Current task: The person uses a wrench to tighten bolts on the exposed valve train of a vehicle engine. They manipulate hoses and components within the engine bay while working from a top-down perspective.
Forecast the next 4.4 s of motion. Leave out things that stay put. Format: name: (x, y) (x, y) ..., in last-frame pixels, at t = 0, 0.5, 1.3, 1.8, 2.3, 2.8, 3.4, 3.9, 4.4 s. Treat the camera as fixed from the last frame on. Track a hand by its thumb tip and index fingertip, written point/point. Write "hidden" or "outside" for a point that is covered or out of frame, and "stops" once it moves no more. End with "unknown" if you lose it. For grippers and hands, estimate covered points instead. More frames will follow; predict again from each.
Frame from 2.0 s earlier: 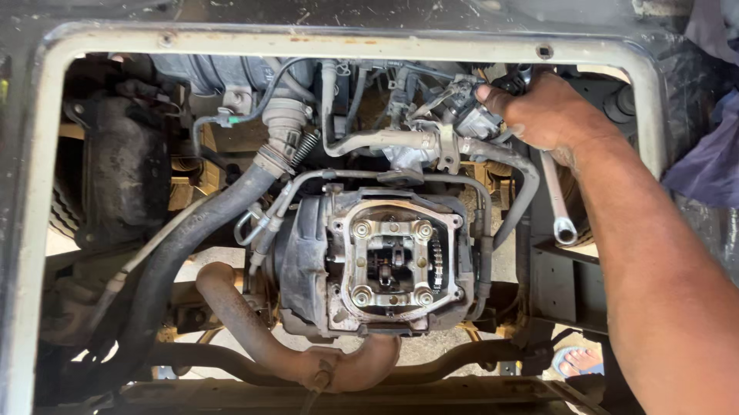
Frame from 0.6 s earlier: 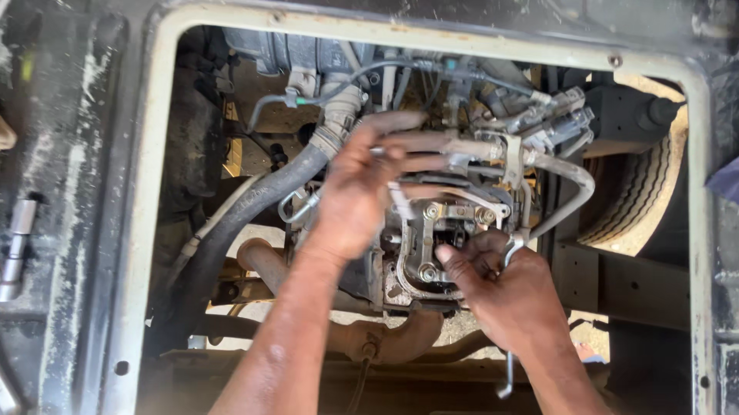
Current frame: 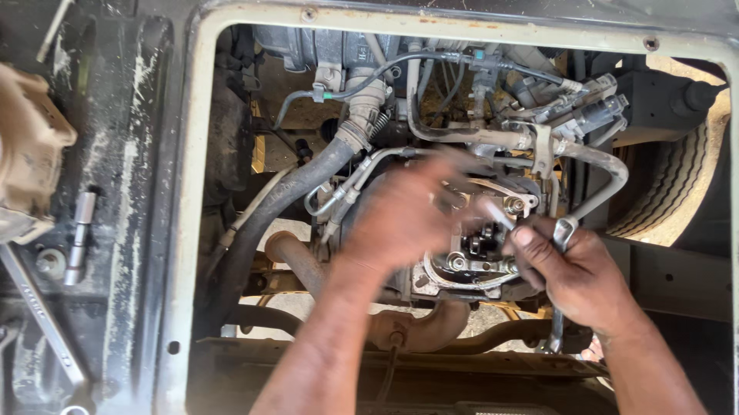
silver offset ring wrench: (559, 286) (561, 300) (551, 306) (532, 247) (549, 285) (284, 103) (264, 92) (258, 83) (254, 88)
metal feeler gauge: (499, 216) (513, 207) (492, 211) (471, 206) (464, 215) (254, 132) (239, 103) hidden hidden
thick gray rubber hose: (263, 213) (332, 163) (243, 220) (244, 236) (244, 236) (244, 236) (283, 211) (284, 202) (268, 242)
left hand: (487, 213)/(479, 178) (322, 172)/(307, 161) (329, 150)/(305, 140) (431, 183)/(440, 147) (490, 253)/(482, 205) (244, 143)/(242, 137) (251, 113)/(227, 65) (241, 105)/(234, 52) (228, 95)/(206, 22)
right hand: (521, 236)/(508, 257) (523, 228)/(507, 238) (502, 229)/(504, 247) (478, 239)/(484, 246) (604, 200)/(563, 183) (481, 282)/(480, 220) (321, 144)/(316, 151) (330, 158)/(321, 157) (317, 199)/(314, 187)

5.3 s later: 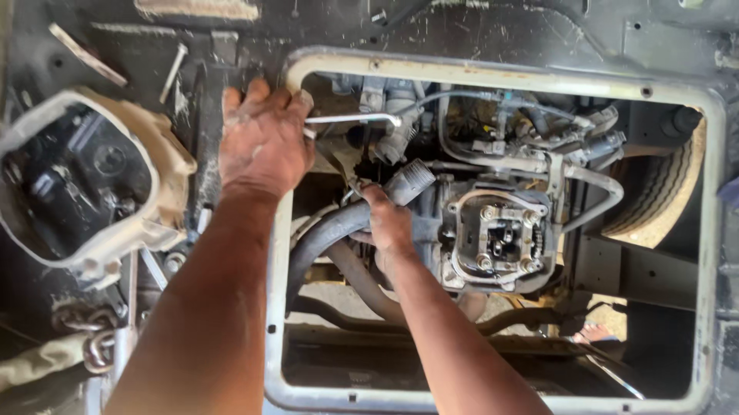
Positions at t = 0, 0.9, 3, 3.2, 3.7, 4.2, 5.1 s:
silver offset ring wrench: (329, 119) (320, 114) hidden hidden outside outside (661, 199)
thick gray rubber hose: (323, 234) (308, 209) stops
left hand: (310, 141)/(303, 96) (301, 138)/(294, 97) (444, 187)/(428, 178) (450, 202)/(430, 191) (447, 207)/(431, 197) (450, 195)/(432, 190) (604, 250)/(601, 233)
right hand: (367, 188)/(359, 193) (340, 291)/(351, 270) outside outside outside outside (652, 228)/(631, 232)

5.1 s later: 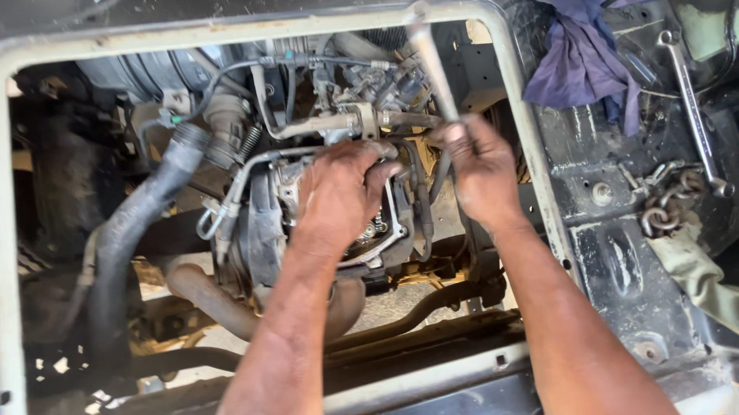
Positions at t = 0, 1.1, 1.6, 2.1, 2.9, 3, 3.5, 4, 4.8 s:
silver offset ring wrench: (442, 98) (444, 106) (426, 213) (422, 241) (405, 187) (403, 183) (396, 178) (418, 168) (411, 177)
left hand: (399, 163)/(393, 147) (373, 177)/(376, 166) (370, 176)/(374, 162) (371, 169)/(379, 161) (379, 172)/(376, 160) (376, 167)/(380, 158) (383, 173)/(376, 161) (376, 156)/(379, 166) (369, 173)/(362, 165)
right hand: (445, 129)/(435, 142) (447, 119)/(433, 134) (444, 226)/(435, 237) (415, 228)/(415, 242) (424, 204)/(412, 188) (418, 186)/(397, 157) (406, 195)/(397, 169) (431, 172)/(437, 156) (430, 205)/(429, 206)

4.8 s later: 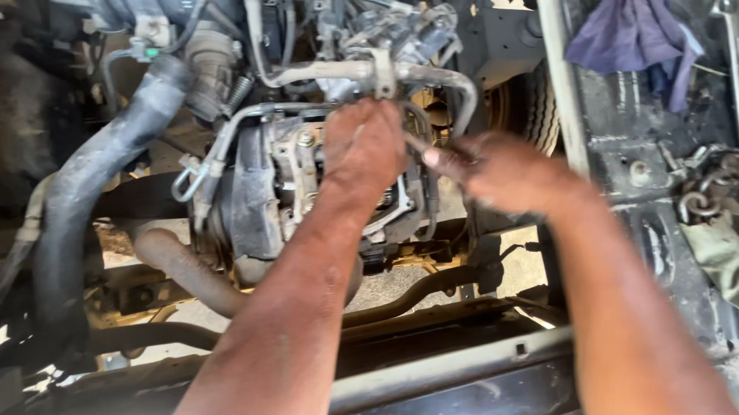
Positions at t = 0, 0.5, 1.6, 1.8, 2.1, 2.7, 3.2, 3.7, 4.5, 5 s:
silver offset ring wrench: (425, 149) (419, 224) (411, 108) (414, 108) (409, 107) (412, 114) (415, 117) (412, 121) stops
left hand: (378, 142)/(370, 132) (383, 141)/(389, 126) (387, 133)/(378, 118) (405, 124)/(368, 117) (405, 120)/(368, 125) (411, 128)/(380, 134) (412, 132)/(378, 134) (408, 139)/(380, 125) (404, 140)/(372, 138) (409, 142)/(379, 119)
right hand: (444, 181)/(441, 183) (414, 187)/(399, 194) (398, 159)/(398, 95) (394, 149)/(390, 114) (399, 151)/(390, 116) (399, 152)/(393, 119) (408, 157)/(395, 127) (401, 154)/(391, 128) stops

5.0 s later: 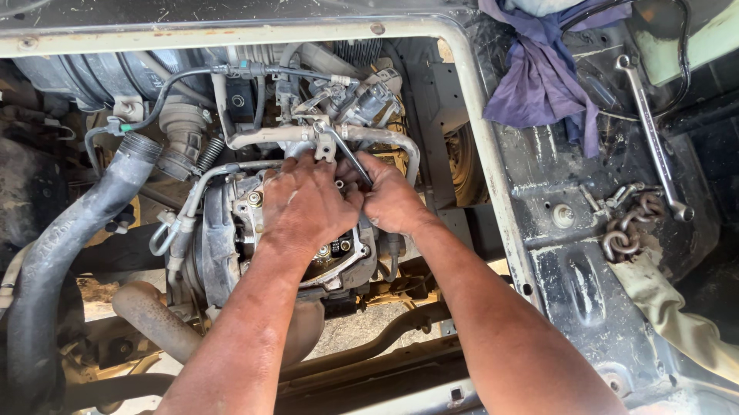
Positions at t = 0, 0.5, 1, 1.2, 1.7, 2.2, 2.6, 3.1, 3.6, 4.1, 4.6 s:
silver offset ring wrench: (357, 166) (355, 165) (351, 165) (357, 160) (352, 161) (349, 166) (350, 166) (347, 164) (349, 162) (360, 150) (355, 149)
left hand: (352, 187)/(325, 166) (351, 183)/(327, 164) (347, 175)/(325, 171) (352, 179)/(323, 184) (345, 178)/(321, 175) (344, 177)/(323, 176) (346, 178)/(326, 175) (343, 179)/(322, 185) (344, 170)/(321, 182) (344, 206)/(330, 172) (333, 203)/(324, 173)
right hand: (349, 193)/(336, 173) (346, 195)/(333, 174) (350, 196)/(334, 165) (349, 195)/(332, 169) (344, 189)/(329, 166) (353, 201)/(330, 161) (348, 199)/(332, 167) (352, 203)/(333, 171) (348, 193)/(333, 170) (363, 166)/(372, 132) (362, 164)/(369, 141)

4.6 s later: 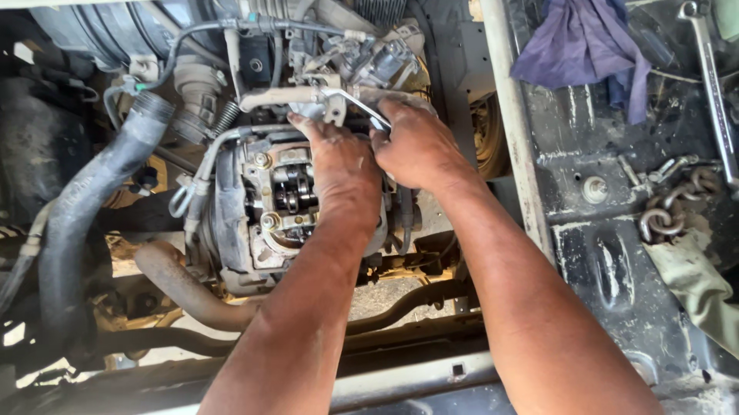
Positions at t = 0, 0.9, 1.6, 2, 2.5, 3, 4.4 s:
silver offset ring wrench: (373, 114) (375, 109) (378, 104) (377, 114) (366, 123) (377, 144) (405, 124)
slim black hand tool: hidden hidden (556, 173) (630, 141) stops
left hand: (348, 171)/(339, 139) (357, 150)/(347, 143) (524, 134)/(507, 107) (592, 95)/(576, 79) (352, 187)/(330, 132) (354, 186)/(333, 155) (359, 190)/(369, 167)
right hand: (379, 131)/(388, 106) (381, 123)/(380, 95) (385, 121)/(392, 93) (379, 124)/(390, 105) (346, 158)/(361, 152) (368, 177)/(391, 150) (381, 147)/(412, 155)

